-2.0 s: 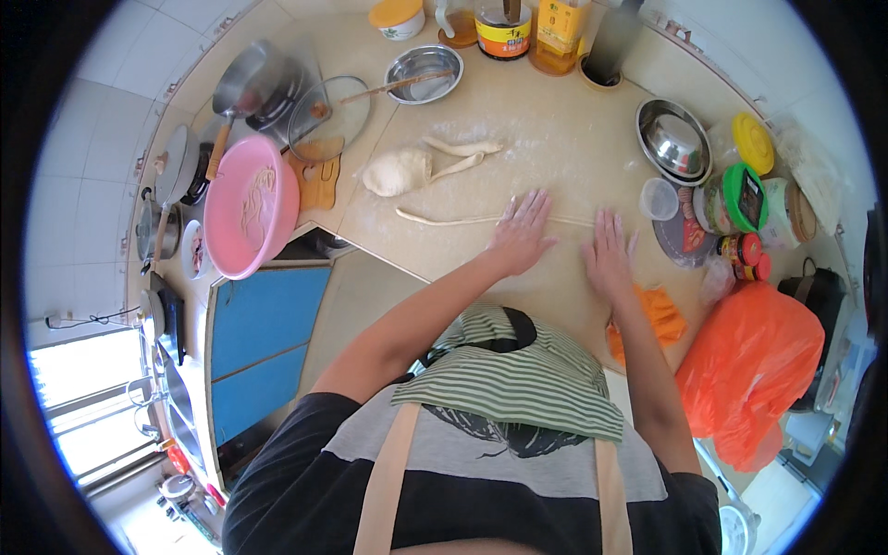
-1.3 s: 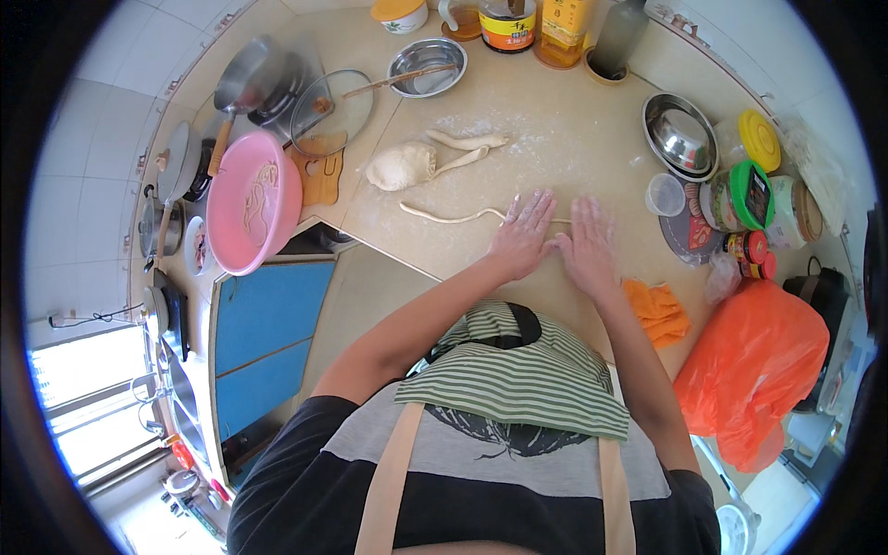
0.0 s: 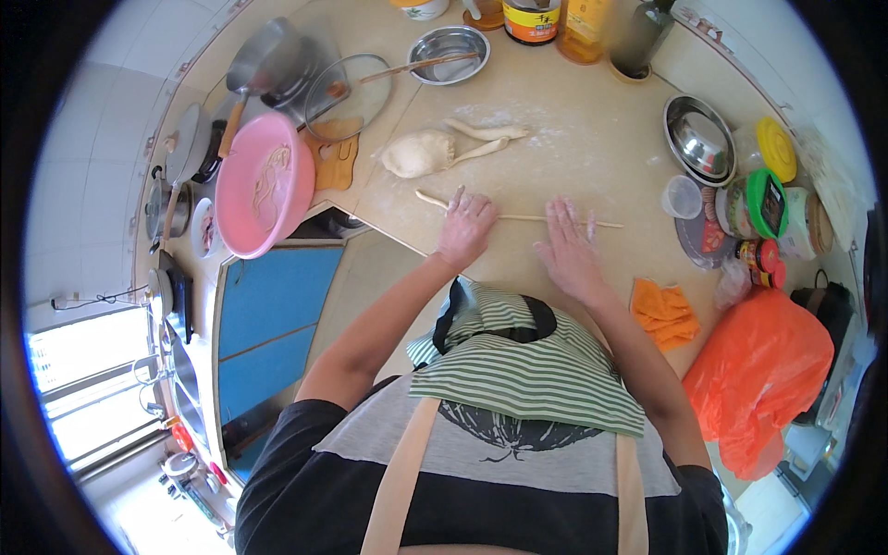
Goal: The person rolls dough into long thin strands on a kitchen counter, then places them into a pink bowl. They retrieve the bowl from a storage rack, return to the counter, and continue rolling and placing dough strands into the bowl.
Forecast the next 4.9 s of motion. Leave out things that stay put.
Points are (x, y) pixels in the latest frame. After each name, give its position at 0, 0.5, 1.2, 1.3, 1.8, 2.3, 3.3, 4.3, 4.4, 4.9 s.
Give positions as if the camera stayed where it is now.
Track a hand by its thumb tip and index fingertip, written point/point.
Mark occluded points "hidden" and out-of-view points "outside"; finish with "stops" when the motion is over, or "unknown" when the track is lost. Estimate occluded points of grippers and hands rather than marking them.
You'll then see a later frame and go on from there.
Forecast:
long thin dough strand: (524, 218) (526, 209) (529, 214) (525, 213) (519, 212) (524, 228) (535, 217) (547, 219) stops
left hand: (496, 225)/(502, 204) (545, 230)/(529, 185) (529, 240)/(514, 194) (528, 240)/(514, 195) (529, 244)/(513, 196) (491, 250)/(490, 218) (460, 217)/(457, 212) (524, 213)/(521, 211) (515, 214)/(512, 212) (491, 215)/(486, 212)
right hand: (546, 242)/(557, 204) (536, 229)/(543, 191) (546, 237)/(554, 200) (531, 235)/(537, 197) (521, 244)/(525, 205) (556, 264)/(560, 227) (636, 238)/(634, 226) (591, 232)/(589, 236) (593, 236)/(591, 243) (625, 237)/(622, 245)

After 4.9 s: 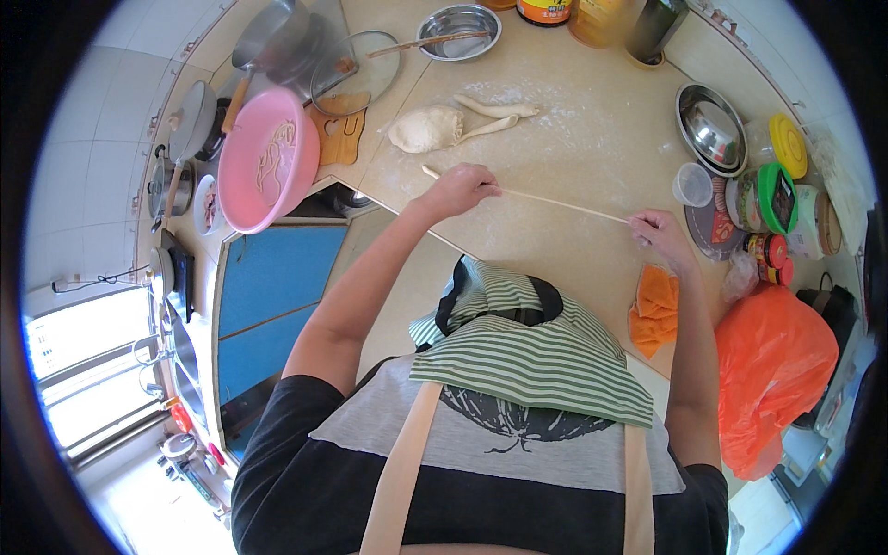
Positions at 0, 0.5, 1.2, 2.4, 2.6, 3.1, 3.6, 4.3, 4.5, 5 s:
long thin dough strand: (555, 201) (556, 200) (559, 199) (551, 200) (562, 203) (583, 209) (558, 130) (445, 109) (356, 99) (248, 128)
shorter dough strand: hidden hidden hidden hidden hidden (435, 175) (463, 184) stops
left hand: (498, 193)/(494, 190) (489, 187)/(485, 185) (488, 187)/(483, 183) (484, 189)/(482, 187) (489, 187)/(486, 184) (496, 172)/(493, 165) (548, 130)/(551, 120) (386, 109)/(404, 122) (324, 109)/(338, 124) (246, 129)/(259, 137)
right hand: (633, 222)/(630, 230) (637, 226)/(636, 234) (647, 225)/(645, 228) (611, 212)/(613, 196) (507, 193)/(505, 181) (517, 195)/(519, 193) (585, 80)/(567, 91) (494, 55)/(482, 53) (382, 71)/(375, 74) (236, 121)/(255, 131)

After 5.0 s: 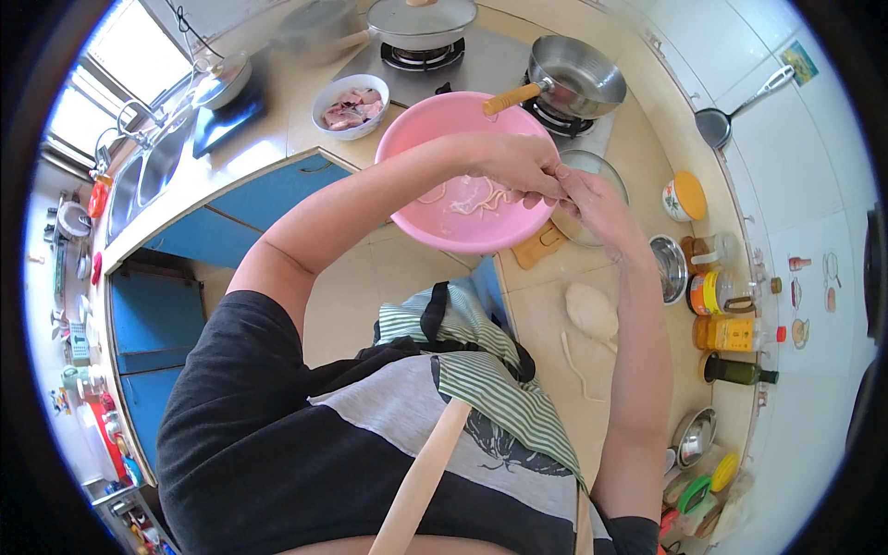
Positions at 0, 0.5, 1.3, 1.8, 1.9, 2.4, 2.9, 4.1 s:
long thin dough strand: (555, 187) (448, 172) hidden hidden hidden hidden hidden hidden
shorter dough strand: (576, 370) (576, 370) (576, 370) (591, 386) (587, 392) (600, 403) (592, 404) (592, 397)
left hand: (562, 196)/(550, 207) (461, 149)/(469, 166) (546, 336)/(549, 333) (576, 378)/(574, 371) (573, 379)/(570, 373) (575, 383)/(586, 375) (563, 409)/(588, 387) (559, 388)/(578, 360)
right hand: (560, 170)/(543, 185) (525, 162)/(514, 171) (612, 373)/(615, 368) (592, 399)/(588, 399) (596, 402)/(589, 402) (614, 422)/(622, 416) (575, 415)/(598, 400) (595, 434)/(618, 420)

